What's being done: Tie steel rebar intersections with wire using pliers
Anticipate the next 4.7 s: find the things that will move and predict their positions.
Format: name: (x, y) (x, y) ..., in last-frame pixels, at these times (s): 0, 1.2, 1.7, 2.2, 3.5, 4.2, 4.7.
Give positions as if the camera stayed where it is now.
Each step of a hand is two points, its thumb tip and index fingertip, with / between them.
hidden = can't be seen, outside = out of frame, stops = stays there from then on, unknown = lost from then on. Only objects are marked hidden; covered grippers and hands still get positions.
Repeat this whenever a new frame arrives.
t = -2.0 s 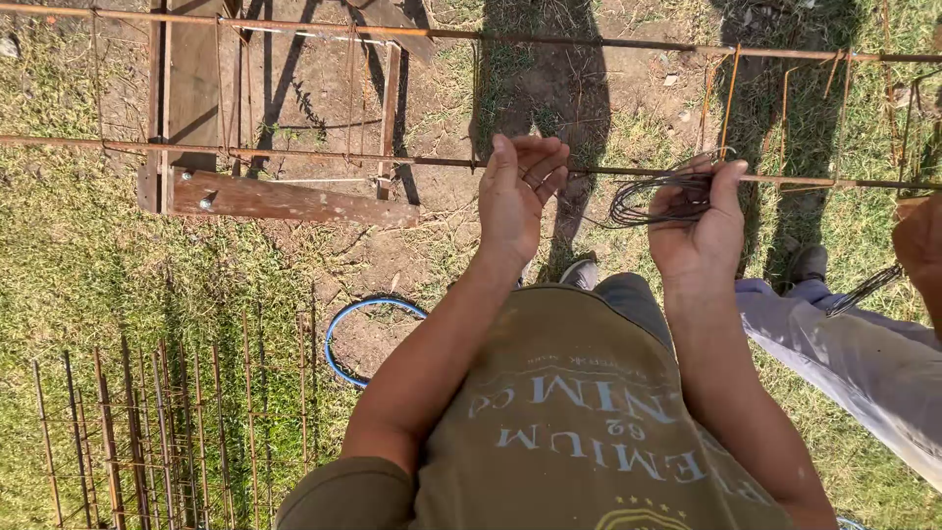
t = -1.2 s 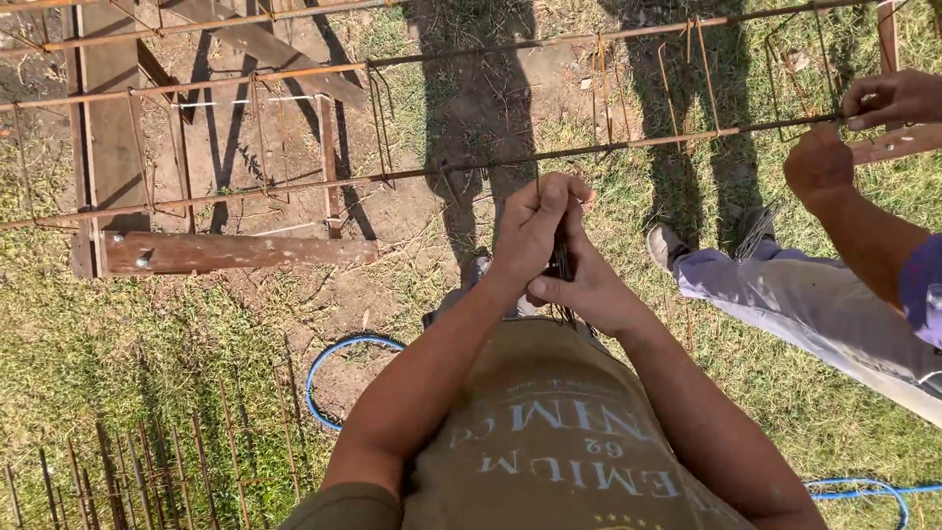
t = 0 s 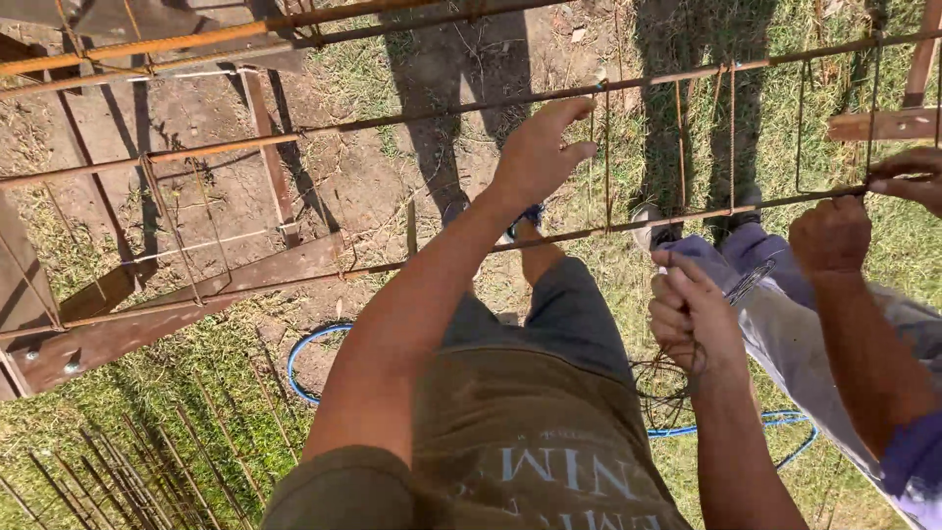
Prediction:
coil of dark tie wire: (665, 383) (613, 196) (612, 205) (609, 201) (618, 196) stops
left hand: (601, 144)/(591, 101) (595, 104)/(582, 61) (595, 104)/(601, 85) (601, 106)/(608, 85) (573, 119)/(591, 101) (595, 106)/(600, 70) (576, 80)/(588, 76)
right hand: (673, 273)/(656, 253) (602, 116)/(598, 111) (590, 128)/(585, 124) (596, 125)/(584, 127) (599, 121)/(590, 127) (600, 122)/(604, 140) (601, 126)/(601, 140)

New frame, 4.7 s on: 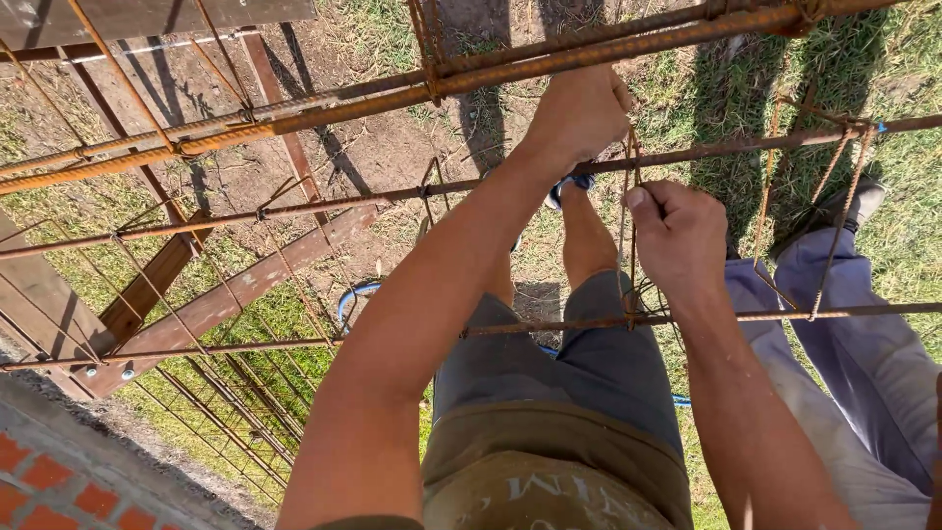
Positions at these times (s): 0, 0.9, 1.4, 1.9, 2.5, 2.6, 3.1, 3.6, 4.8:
coil of dark tie wire: (651, 294) (648, 293) (645, 300) (679, 322) (649, 114) (641, 116) (667, 87) (659, 88) (650, 78)
left hand: (607, 128)/(626, 123) (632, 145)/(633, 142) (637, 166)/(635, 157) (640, 173)/(638, 172) (634, 187)/(641, 168) (645, 173)/(638, 164) (636, 151)/(626, 166) (640, 150)/(627, 168) (640, 141)/(628, 140)
right hand: (635, 196)/(634, 210) (638, 189)/(623, 197) (631, 197)/(631, 215) (672, 246)/(660, 216) (801, 123)/(632, 126) (747, 156)/(632, 162) (639, 91)/(643, 88) (626, 111)/(637, 121) (625, 99)/(638, 98)

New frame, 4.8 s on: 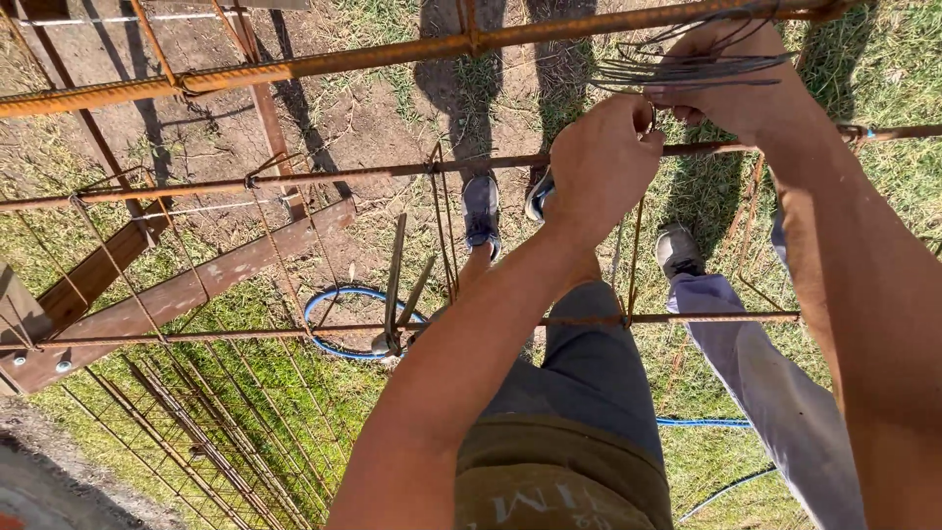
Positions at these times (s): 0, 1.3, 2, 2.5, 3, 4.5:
coil of dark tie wire: (684, 62) (679, 47) (679, 47) (679, 47) (679, 47) (775, 100)
long-handled steel pliers: (402, 294) (396, 291) (386, 306) outside (646, 398) (848, 90)
left hand: (660, 133)/(647, 132) (419, 332)/(412, 276) (391, 351)/(375, 319) outside (463, 499)/(479, 427) (684, 113)/(702, 100)
right hand: (647, 91)/(660, 91) (571, 297)/(570, 283) (462, 409)/(460, 386) outside/(360, 452) (656, 401)/(586, 393) outside

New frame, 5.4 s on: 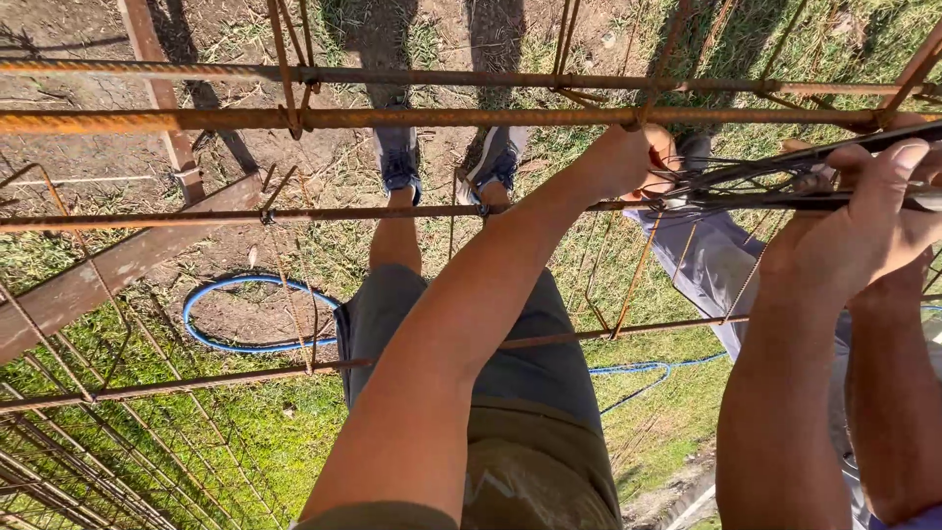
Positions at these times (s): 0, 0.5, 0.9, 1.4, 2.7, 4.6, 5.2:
coil of dark tie wire: (721, 174) (709, 165) (706, 168) (719, 231) (754, 207) (756, 184) (758, 160)
long-handled steel pliers: (810, 177) (834, 157) (831, 161) (803, 151) (814, 99) hidden (781, 147)
left hand: (637, 162)/(647, 166) (670, 172)/(664, 175) (664, 176)/(666, 169) (631, 190)/(676, 181) (736, 175)/(709, 82) (629, 189)/(635, 183) (628, 201)/(630, 186)
right hand: (908, 149)/(903, 166) (868, 112)/(874, 93) (922, 112)/(863, 112) (869, 86)/(842, 89) (805, 180)/(763, 113) unknown

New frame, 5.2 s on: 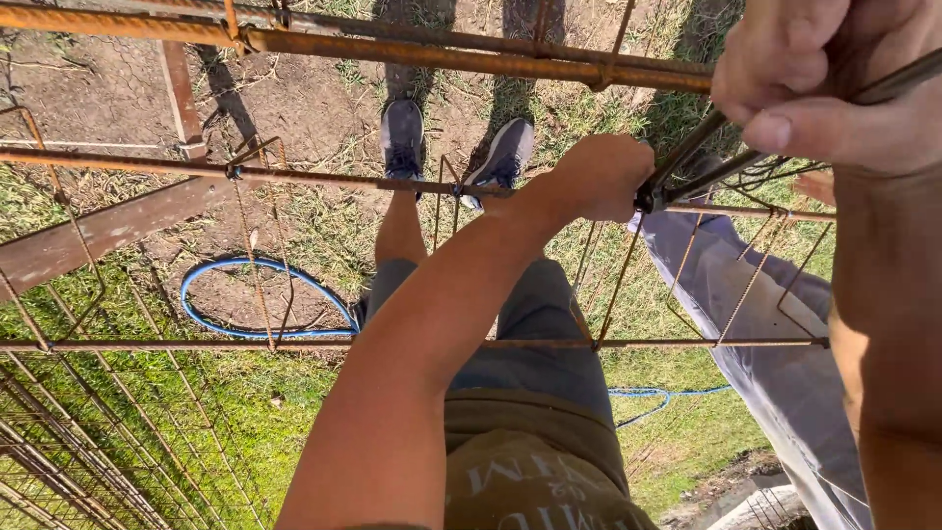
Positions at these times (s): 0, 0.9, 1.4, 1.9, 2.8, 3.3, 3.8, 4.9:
coil of dark tie wire: (758, 165) (767, 165) (744, 157) (722, 150) (722, 147) (722, 145) (739, 145) (690, 191)
long-handled steel pliers: (765, 125) (787, 85) (738, 131) (760, 156) (853, 134) (805, 200) (815, 219) hidden
left hand: (624, 203)/(627, 188) (611, 195)/(622, 192) (610, 193)/(615, 182) (605, 204)/(615, 189) (607, 193)/(616, 195) (605, 185)/(625, 187) (675, 189)/(696, 171) (641, 172)/(635, 162)
right hand: (750, 124)/(782, 50) (891, 61)/(790, 55) outside/(861, 47) (927, 135)/(927, 125) (936, 231)/(777, 171) (930, 217)/(918, 199) (863, 221)/(885, 262) unknown

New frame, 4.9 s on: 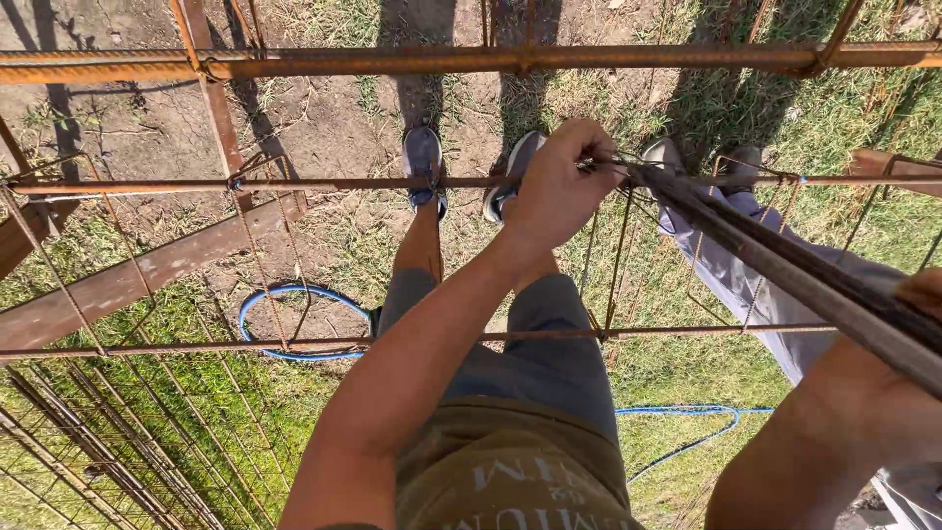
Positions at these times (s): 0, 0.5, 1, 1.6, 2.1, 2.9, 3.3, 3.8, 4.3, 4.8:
coil of dark tie wire: (670, 184) (670, 311) (263, 367) (308, 468) (311, 511) outside outside outside outside outside
long-handled steel pliers: hidden hidden outside (607, 437) (550, 502) outside outside outside outside outside
left hand: (620, 170)/(609, 160) (603, 281)/(597, 279) (248, 402)/(223, 359) (302, 468)/(293, 450) (269, 467)/(271, 459) outside outside outside outside outside

